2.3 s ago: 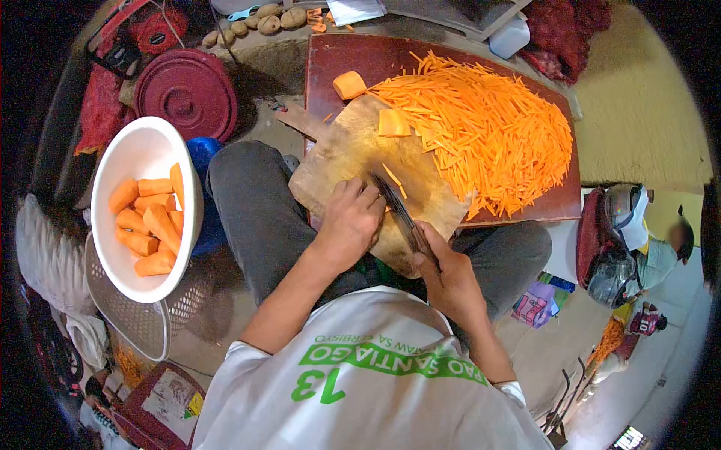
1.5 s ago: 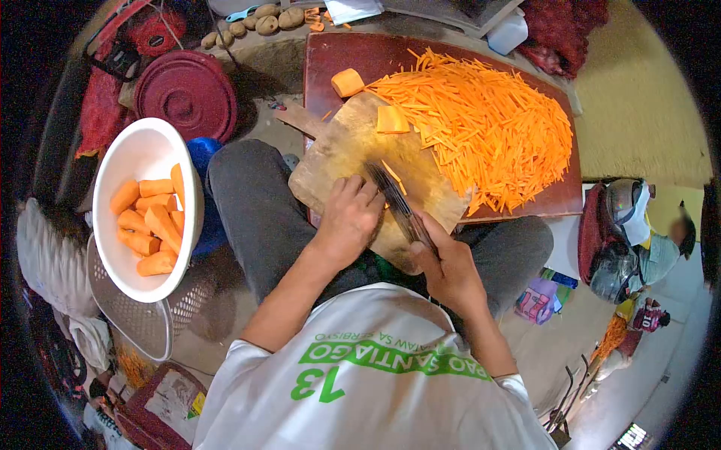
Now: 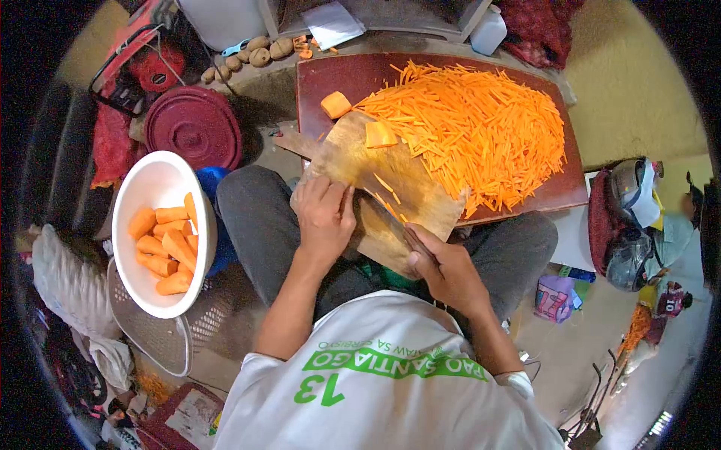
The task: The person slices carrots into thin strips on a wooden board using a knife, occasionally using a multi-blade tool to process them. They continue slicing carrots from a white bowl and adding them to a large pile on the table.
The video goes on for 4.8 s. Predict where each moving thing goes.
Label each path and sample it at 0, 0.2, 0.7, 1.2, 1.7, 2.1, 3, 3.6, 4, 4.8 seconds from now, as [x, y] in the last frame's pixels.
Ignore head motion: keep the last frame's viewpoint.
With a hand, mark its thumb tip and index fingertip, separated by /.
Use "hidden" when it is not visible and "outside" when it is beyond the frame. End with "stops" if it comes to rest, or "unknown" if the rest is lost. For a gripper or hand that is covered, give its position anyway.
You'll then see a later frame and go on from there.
kitchen knife with wooden handle: [397, 222] [423, 199] [483, 132] [457, 149] [468, 173] [478, 176] [462, 173] [468, 169] [473, 166] [420, 208]
stack of carrot slices: [388, 135] [388, 135] [388, 135] [388, 135] hidden hidden hidden [396, 139] [387, 147] [385, 195]
left hand: [351, 192]/[347, 188] [359, 195]/[355, 193] [369, 199]/[368, 193] [421, 151]/[414, 133] [453, 149]/[454, 120] [464, 172]/[479, 131] [437, 150]/[431, 112] [398, 150]/[396, 130] [396, 162]/[391, 138] [386, 213]/[384, 195]
right hand: [413, 259]/[411, 226] [444, 230]/[442, 204] [494, 160]/[494, 138] [468, 193]/[469, 162] [469, 206]/[458, 178] [467, 205]/[456, 178] [471, 211]/[462, 183] [485, 209]/[487, 180] [483, 197]/[482, 171] [439, 235]/[437, 209]

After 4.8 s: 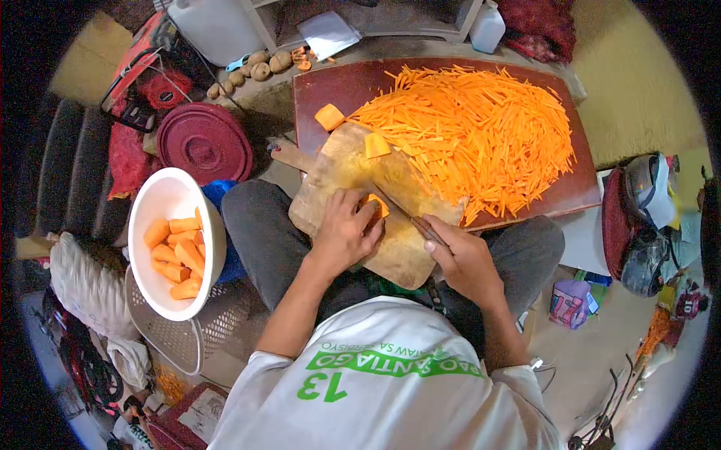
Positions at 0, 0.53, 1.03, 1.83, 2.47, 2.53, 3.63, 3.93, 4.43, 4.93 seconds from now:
kitchen knife with wooden handle: [410, 218] [401, 238] [390, 222] [373, 199] [393, 230] [395, 232] [403, 238] [408, 243] [428, 235] [403, 245]
stack of carrot slices: [377, 206] [375, 203] [378, 209] [358, 190] [369, 207] [369, 207] [367, 207] [367, 207] [375, 210] [376, 210]
small stack of carrot slices: hidden hidden hidden hidden hidden hidden [349, 212] [345, 201] [340, 197] [336, 193]
left hand: [378, 223]/[375, 206] [374, 235]/[378, 215] [374, 229]/[378, 211] [369, 230]/[375, 209] [371, 230]/[375, 211] [371, 232]/[375, 211] [352, 222]/[349, 197] [355, 219]/[352, 198] [369, 223]/[371, 213] [372, 232]/[376, 216]
right hand: [429, 245]/[428, 219] [417, 288]/[420, 246] [402, 258]/[400, 220] [393, 241]/[390, 205] [406, 261]/[404, 226] [408, 265]/[406, 230] [417, 275]/[418, 240] [421, 277]/[422, 242] [441, 275]/[444, 243] [414, 287]/[418, 250]

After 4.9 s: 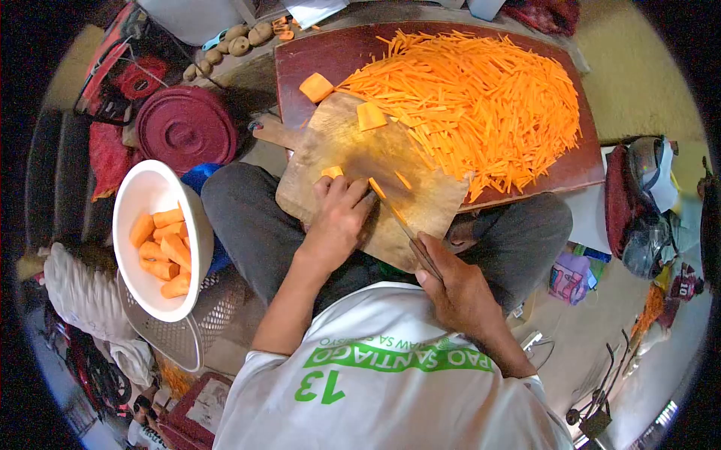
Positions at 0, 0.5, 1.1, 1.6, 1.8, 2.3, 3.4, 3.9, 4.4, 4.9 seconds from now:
kitchen knife with wooden handle: [406, 228] [399, 222] [386, 215] [386, 212] [374, 199] [374, 201] [373, 206] [381, 208] [394, 224] [400, 240]
stack of carrot slices: [374, 189] [372, 190] [373, 191] [372, 191] [373, 192] [372, 191] [371, 192] [364, 195] [382, 199] [394, 196]
left hand: [369, 214]/[374, 196] [360, 218]/[369, 197] [360, 216]/[370, 193] [360, 216]/[365, 195] [357, 219]/[364, 196] [354, 218]/[363, 193] [355, 221]/[355, 202] [353, 222]/[354, 197] [374, 212]/[374, 174] [389, 201]/[388, 170]
right hand: [420, 275]/[422, 233] [411, 257]/[413, 219] [398, 255]/[401, 215] [402, 257]/[403, 216] [394, 245]/[394, 207] [393, 245]/[391, 206] [392, 249]/[391, 214] [399, 250]/[399, 215] [408, 268]/[404, 233] [407, 274]/[401, 243]

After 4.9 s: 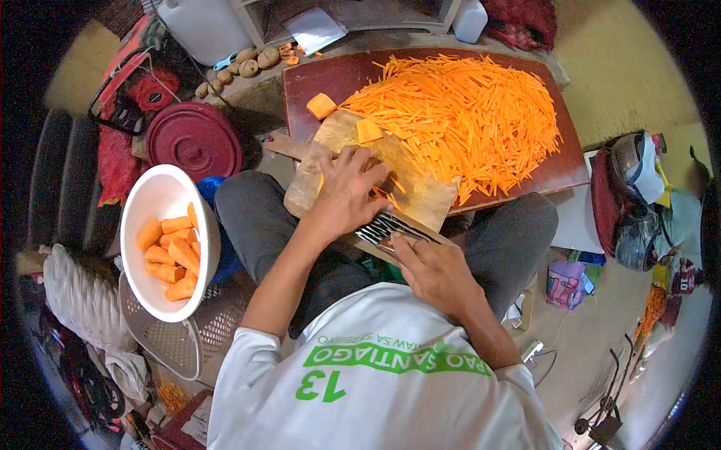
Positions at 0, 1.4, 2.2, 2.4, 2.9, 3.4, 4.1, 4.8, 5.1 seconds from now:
kitchen knife with wooden handle: [397, 234] [429, 186] [442, 178] [414, 200] [404, 227] [397, 221] [400, 226] [378, 205] [378, 208]
small stack of carrot slices: hidden [353, 181] [368, 196] [380, 199] stops
left hand: [386, 201]/[385, 173] [348, 203]/[346, 184] [368, 204]/[365, 189] [380, 216]/[379, 197] [376, 223]/[381, 204] [376, 225]/[380, 204] [371, 227]/[380, 209] stops
right hand: [404, 267]/[398, 236] [447, 220]/[442, 205] [457, 212]/[455, 197] [435, 237]/[433, 213] [421, 270]/[420, 234] [411, 254]/[407, 216] [412, 257]/[410, 221] [399, 242]/[394, 208] [396, 244]/[391, 211]

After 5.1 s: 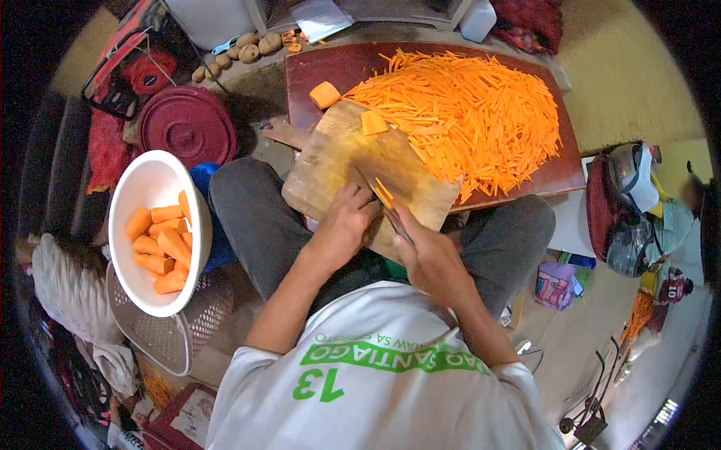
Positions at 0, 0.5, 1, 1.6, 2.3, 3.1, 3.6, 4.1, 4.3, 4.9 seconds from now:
kitchen knife with wooden handle: [383, 204] [380, 199] [388, 210] [390, 212] [392, 215] [386, 209] [401, 189] [404, 204] [439, 177] [436, 169]
small stack of carrot slices: [381, 195] [379, 191] [379, 192] [379, 192] [379, 200] [375, 205] [380, 198] [389, 181] hidden hidden
left hand: [372, 221]/[380, 207] [375, 220]/[379, 206] [374, 217]/[377, 202] [371, 217]/[374, 203] [370, 218]/[374, 206] [369, 216]/[371, 206] [363, 209]/[362, 200] [352, 194]/[350, 189] [359, 195]/[358, 188] [378, 140]/[379, 117]
right hand: [400, 241]/[396, 207] [397, 238]/[396, 205] [403, 241]/[400, 207] [404, 244]/[400, 215] [408, 248]/[404, 217] [406, 241]/[402, 211] [421, 224]/[419, 199] [430, 235]/[427, 212] [454, 204]/[451, 181] [455, 221]/[458, 186]

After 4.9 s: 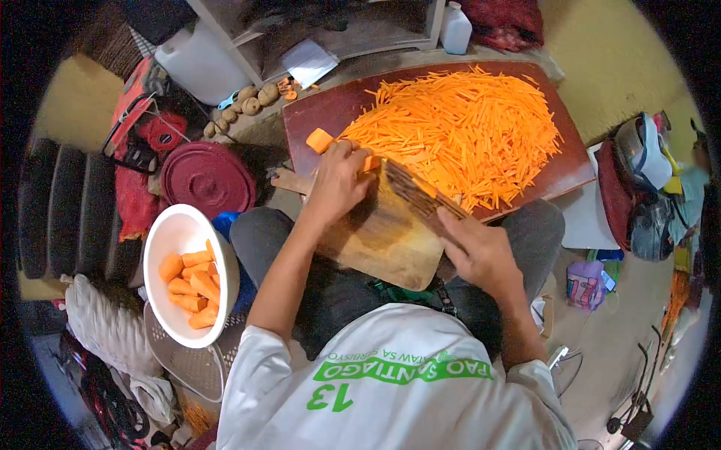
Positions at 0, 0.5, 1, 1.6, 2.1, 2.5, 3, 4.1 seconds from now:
kitchen knife with wooden handle: [421, 197] [418, 216] [398, 241] [396, 241] [383, 234] [377, 228] [368, 222] [371, 225]
stack of carrot slices: [370, 163] [366, 193] [376, 222] stops
left hand: [370, 177]/[367, 156] [366, 198]/[362, 189] [375, 241]/[374, 224] [372, 245]/[376, 225] [370, 245]/[377, 225] [369, 244]/[375, 226] [364, 248]/[372, 226] [361, 250]/[366, 229]
right hand: [448, 243]/[443, 209] [436, 256]/[439, 223] [419, 275]/[416, 243] [412, 268]/[408, 236] [398, 256]/[391, 225] [398, 254]/[390, 225] [387, 250]/[382, 225] [388, 251]/[383, 226]

